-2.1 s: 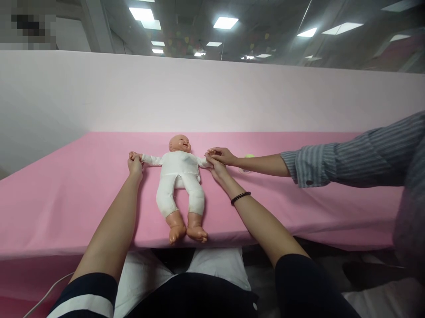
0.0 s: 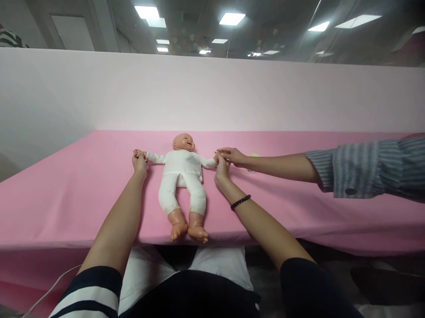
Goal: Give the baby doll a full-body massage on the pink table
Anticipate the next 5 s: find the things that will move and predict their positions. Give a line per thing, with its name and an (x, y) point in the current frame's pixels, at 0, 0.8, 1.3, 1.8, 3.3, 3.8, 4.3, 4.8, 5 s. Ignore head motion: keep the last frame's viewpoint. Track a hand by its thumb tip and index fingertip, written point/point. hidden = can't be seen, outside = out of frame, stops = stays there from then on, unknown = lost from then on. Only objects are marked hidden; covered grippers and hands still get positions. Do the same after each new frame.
left hand: (141, 153)/(141, 154) (145, 144)/(143, 146) (167, 151)/(164, 153) (160, 140)/(159, 142) (169, 146)/(164, 146) (166, 143)/(161, 143) (161, 168)/(163, 165) (161, 167)/(160, 163) (159, 145)/(154, 139)

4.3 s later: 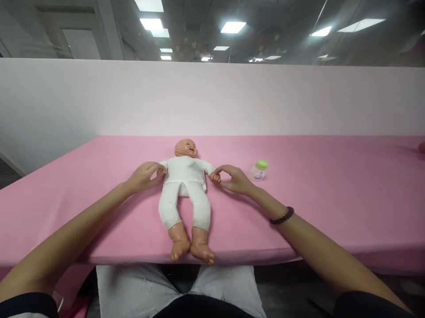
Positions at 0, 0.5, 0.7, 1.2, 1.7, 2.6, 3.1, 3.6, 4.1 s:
left hand: (163, 176)/(165, 172) (162, 174)/(161, 170) (161, 151)/(156, 145) (168, 152)/(166, 153) (168, 151)/(165, 151) (164, 184)/(165, 185) (157, 161)/(155, 155) (164, 146)/(159, 148) (163, 155)/(158, 155)
right hand: (215, 180)/(214, 177) (215, 175)/(214, 170) (212, 151)/(216, 148) (208, 155)/(209, 155) (207, 154)/(207, 154) (213, 188)/(211, 186) (215, 162)/(216, 156) (207, 148)/(208, 148) (207, 156)/(207, 157)

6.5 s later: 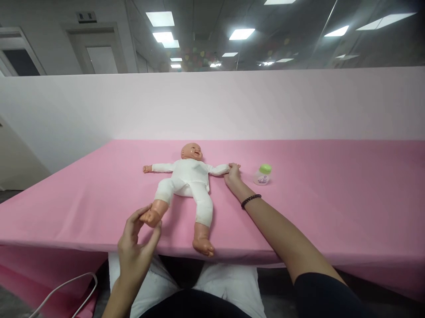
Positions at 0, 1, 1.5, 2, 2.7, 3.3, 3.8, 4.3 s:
left hand: (158, 223)/(145, 208) (171, 185)/(169, 176) (151, 232)/(142, 219) (151, 234)/(140, 222) (177, 186)/(177, 178) (152, 229)/(144, 218) (155, 239)/(148, 226) (172, 188)/(170, 177)
right hand: (228, 162)/(233, 164) (199, 167)/(199, 155) (230, 161)/(233, 159) (230, 158)/(235, 156) (198, 172)/(192, 163) (227, 154)/(231, 150) (229, 162)/(232, 160) (198, 167)/(197, 157)

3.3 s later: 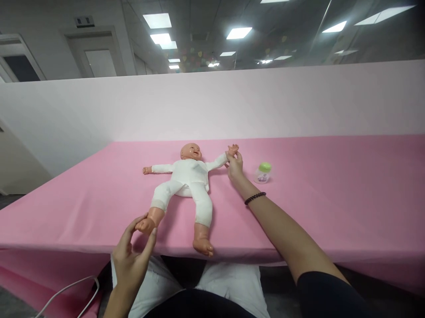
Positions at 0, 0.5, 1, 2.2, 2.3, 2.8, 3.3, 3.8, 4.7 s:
left hand: (153, 230)/(144, 218) (156, 239)/(148, 227) (172, 188)/(169, 177) (156, 238)/(150, 228) (155, 234)/(148, 224) (171, 187)/(171, 180) (175, 186)/(174, 179) (157, 214)/(150, 205) (155, 208)/(146, 196)
right hand: (226, 153)/(230, 148) (229, 161)/(231, 159) (197, 167)/(197, 157) (230, 162)/(233, 158) (230, 161)/(233, 157) (199, 167)/(195, 158) (197, 170)/(191, 166) (213, 154)/(218, 146) (220, 152)/(226, 146)

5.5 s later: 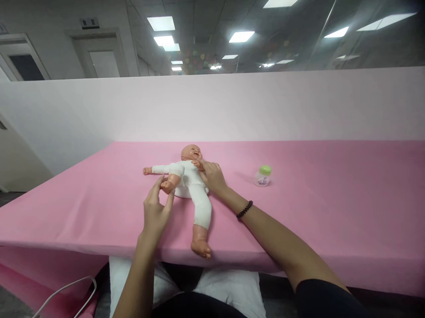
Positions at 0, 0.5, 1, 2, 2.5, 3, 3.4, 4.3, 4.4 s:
left hand: (174, 188)/(168, 175) (152, 230)/(142, 216) (150, 224)/(141, 211) (162, 199)/(157, 189) (153, 238)/(148, 225) (153, 231)/(147, 217) (176, 189)/(175, 181) (154, 239)/(149, 225) (157, 241)/(153, 228)
right hand: (198, 170)/(195, 163) (230, 156)/(235, 154) (229, 155)/(235, 152) (208, 159)/(211, 149) (231, 156)/(234, 156) (229, 156)/(235, 153) (196, 172)/(191, 167) (229, 161)/(231, 157) (229, 164)/(230, 162)

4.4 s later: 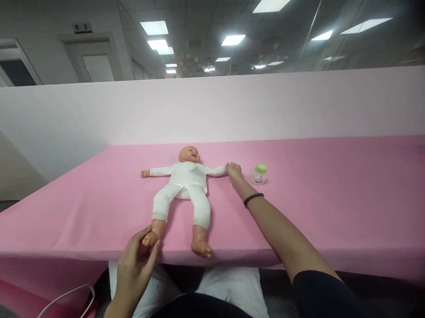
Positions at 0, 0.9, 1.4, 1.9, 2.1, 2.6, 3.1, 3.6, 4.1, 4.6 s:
left hand: (157, 245)/(152, 231) (154, 175)/(147, 174) (155, 161)/(149, 160) (179, 171)/(180, 165) (177, 169)/(177, 164) unknown
right hand: (226, 165)/(227, 162) (189, 246)/(200, 210) (218, 222)/(233, 208) (193, 182)/(195, 174) (194, 183)/(197, 174) (213, 230)/(218, 219) (204, 211)/(209, 200) (187, 188)/(188, 179) (206, 233)/(208, 219) (207, 224)/(212, 211)

